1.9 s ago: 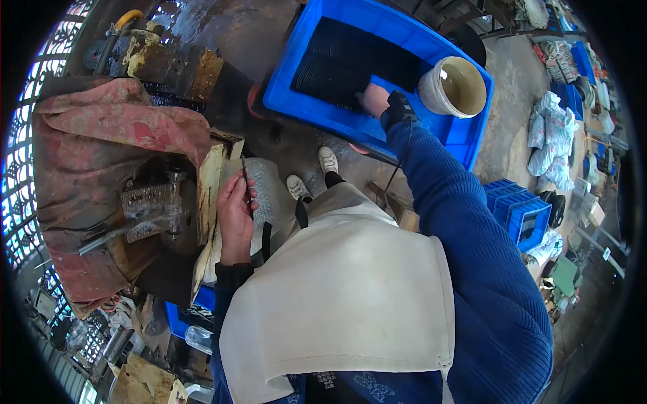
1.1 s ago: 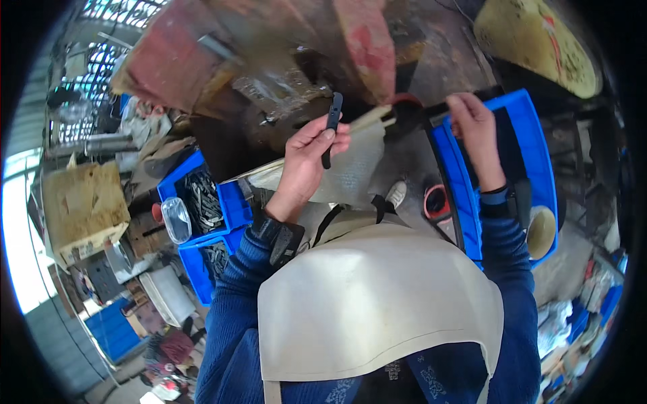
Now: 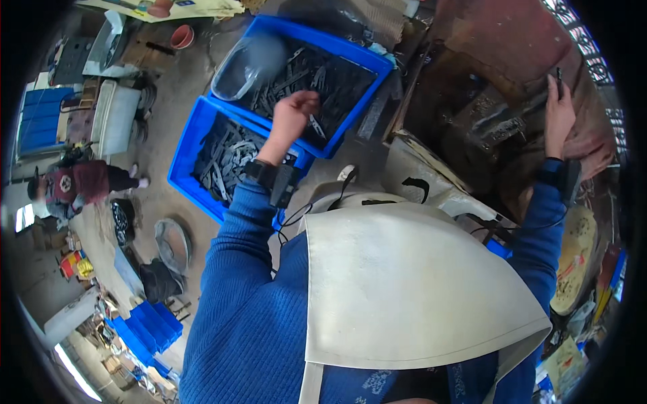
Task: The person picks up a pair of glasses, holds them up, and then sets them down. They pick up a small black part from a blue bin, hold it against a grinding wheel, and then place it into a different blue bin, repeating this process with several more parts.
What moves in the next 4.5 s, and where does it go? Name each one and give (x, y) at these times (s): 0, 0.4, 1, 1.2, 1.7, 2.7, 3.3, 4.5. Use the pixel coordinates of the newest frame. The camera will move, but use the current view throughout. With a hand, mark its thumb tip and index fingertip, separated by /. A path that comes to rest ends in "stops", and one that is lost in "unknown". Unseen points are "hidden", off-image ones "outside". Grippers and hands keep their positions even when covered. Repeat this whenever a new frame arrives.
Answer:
small bunch of black strips: (559, 83) (554, 86) (554, 82) (554, 82) (551, 78) (547, 73) (541, 70) (540, 68)
left hand: (312, 104)/(317, 96) (313, 90)/(313, 88) (329, 78)/(327, 74) (335, 80)/(332, 71) (318, 88)/(320, 81) (455, 113)/(466, 111) (446, 131)/(453, 133) (443, 126)/(450, 125)
right hand: (550, 78)/(556, 78) (549, 93)/(547, 76) (550, 81)/(557, 82) (549, 81)/(556, 82) (546, 77)/(549, 78) (545, 71)/(549, 73) stops

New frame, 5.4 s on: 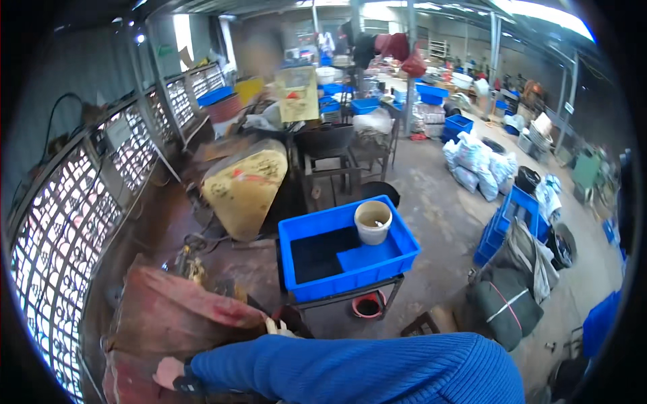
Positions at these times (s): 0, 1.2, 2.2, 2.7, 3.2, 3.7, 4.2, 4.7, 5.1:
small bunch of black strips: hidden hidden (164, 381) (273, 386) (312, 379) (238, 398) outside (244, 395) (247, 389)
small bunch of black strips: hidden hidden hidden hidden hidden (246, 379) (255, 362) (318, 377) (321, 381)
metal clamp fixture with lever handle: hidden hidden (213, 386) (244, 389) (269, 384) (291, 383) (291, 383) (269, 383) (269, 383)
left hand: (257, 399)/(257, 393) outside outside outside outside (253, 399)/(254, 403) outside (247, 400)/(241, 390) (249, 403)/(244, 389)
right hand: (155, 376)/(166, 376) (167, 379)/(171, 377) (166, 377)/(167, 370) (272, 386)/(265, 384) (315, 385)/(308, 382) (236, 376)/(237, 384) (261, 366)/(257, 373) (325, 388)/(310, 385) (326, 382)/(312, 385)

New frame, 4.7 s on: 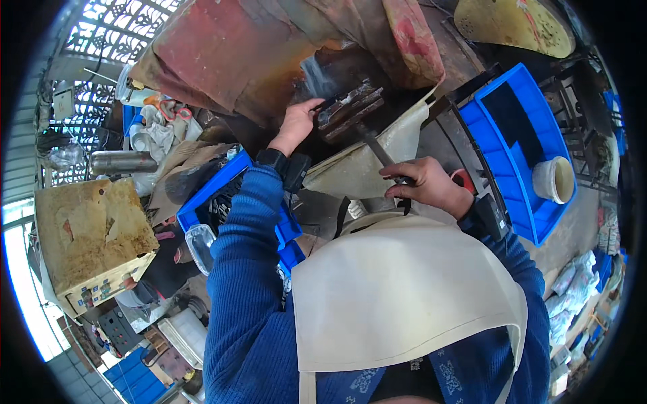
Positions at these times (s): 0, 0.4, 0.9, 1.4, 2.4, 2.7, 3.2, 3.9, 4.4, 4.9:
small bunch of black strips: (402, 181) (395, 185) (394, 172) outside (387, 84) (387, 83) (263, 152) (267, 258) (265, 253) (265, 253)
metal clamp fixture with lever handle: (360, 125) (360, 125) (350, 118) (309, 65) (300, 61) stops
left hand: (313, 113)/(320, 101) (310, 117)/(324, 103) (297, 126)/(309, 113) (240, 245)/(235, 239) (261, 218)/(261, 215) (261, 219)/(259, 215) (261, 167)/(262, 157) (252, 258)/(258, 251) (248, 253)/(256, 244) (250, 252)/(258, 243)
right hand: (390, 196)/(386, 176) (395, 192)/(387, 176) (388, 175)/(380, 165) (273, 12)/(280, 3) (379, 85)/(383, 79) (379, 87)/(385, 81) (279, 153)/(270, 137) unknown

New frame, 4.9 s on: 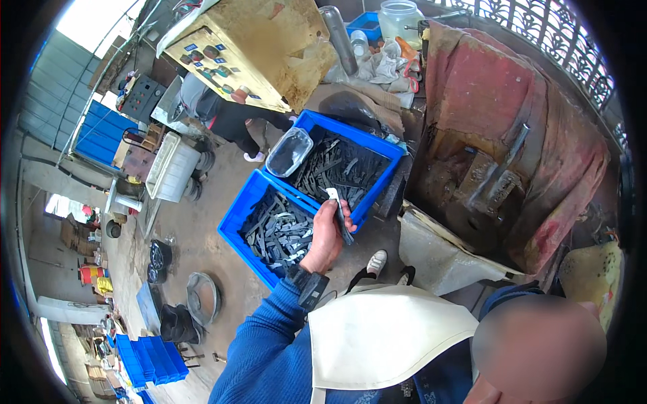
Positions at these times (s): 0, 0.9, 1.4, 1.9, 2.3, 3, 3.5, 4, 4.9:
small bunch of black strips: (340, 215) (336, 218) (346, 215) (348, 217) (347, 217) (340, 219) (335, 219) (339, 220) (373, 188)
left hand: (333, 201)/(344, 205) (331, 204)/(340, 207) (340, 204)/(350, 206) (342, 204)/(353, 208) (342, 205)/(352, 208) (334, 208)/(345, 210) (330, 207)/(340, 210) (332, 206)/(342, 209) (367, 172)/(377, 174)

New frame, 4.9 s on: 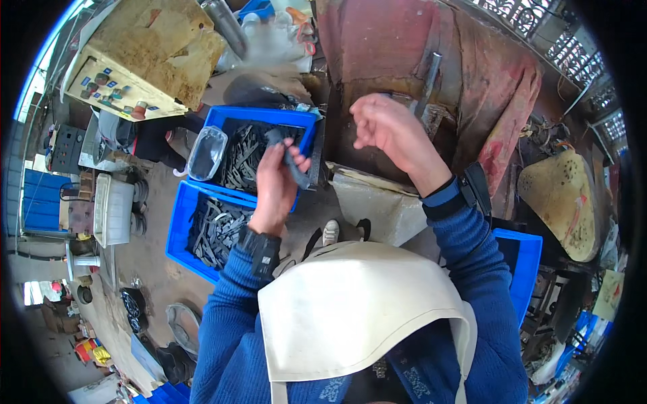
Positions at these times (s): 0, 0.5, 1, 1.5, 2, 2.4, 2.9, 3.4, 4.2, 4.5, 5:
small bunch of black strips: (289, 160) (351, 116) (444, 56) (437, 49) (451, 49) (457, 49) (457, 48) (453, 48) (437, 46) (432, 46) (431, 45)
left hand: (279, 146)/(290, 144) (351, 122)/(360, 116) (361, 145)/(365, 142) (361, 157)/(365, 152) (315, 147)/(322, 142) (234, 175)/(235, 172) (263, 175)/(265, 170) (267, 171)/(268, 166) (326, 132)/(339, 114) (357, 152)/(372, 147) (357, 157)/(368, 155)
right hand: (370, 113)/(356, 112) (351, 138)/(356, 126) (432, 57)/(447, 53) (432, 51)/(445, 56) (444, 51)/(453, 48) (447, 51)/(458, 49) (448, 54)/(460, 51) (442, 50)/(456, 50) (432, 53)/(446, 57) (428, 52)/(441, 57) (426, 53)/(438, 57)

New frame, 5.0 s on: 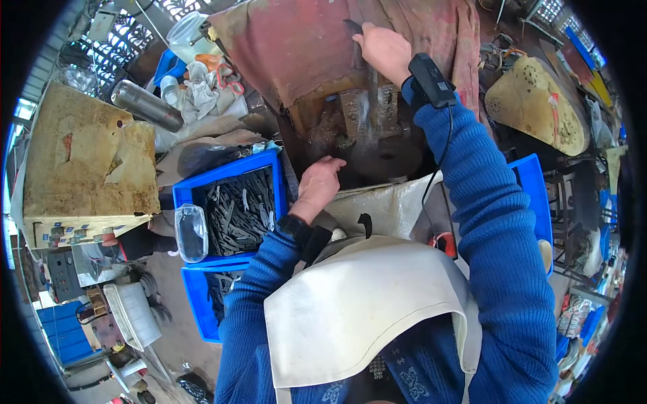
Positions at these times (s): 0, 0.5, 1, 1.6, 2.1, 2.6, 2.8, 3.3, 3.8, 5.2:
small bunch of black strips: (355, 27) hidden hidden (368, 17) (358, 24) (354, 26) (360, 27) (361, 25) (360, 24) (365, 21)
left hand: (333, 172)/(343, 165) (339, 175)/(348, 166) (343, 175)/(351, 167) (338, 174)/(347, 166) (335, 175)/(343, 167) (333, 174)/(340, 167) (339, 175)/(343, 167) (341, 169)/(343, 166) (340, 166)/(343, 163) (344, 164)/(342, 163)
right hand: (354, 38)/(367, 37) (359, 33)/(376, 30) (366, 30)/(382, 28) (362, 25)/(374, 17) (357, 31)/(370, 28) (355, 36)/(368, 34) (360, 36)/(365, 33) (361, 32)/(374, 32) (359, 31)/(372, 30) (363, 28)/(375, 26)

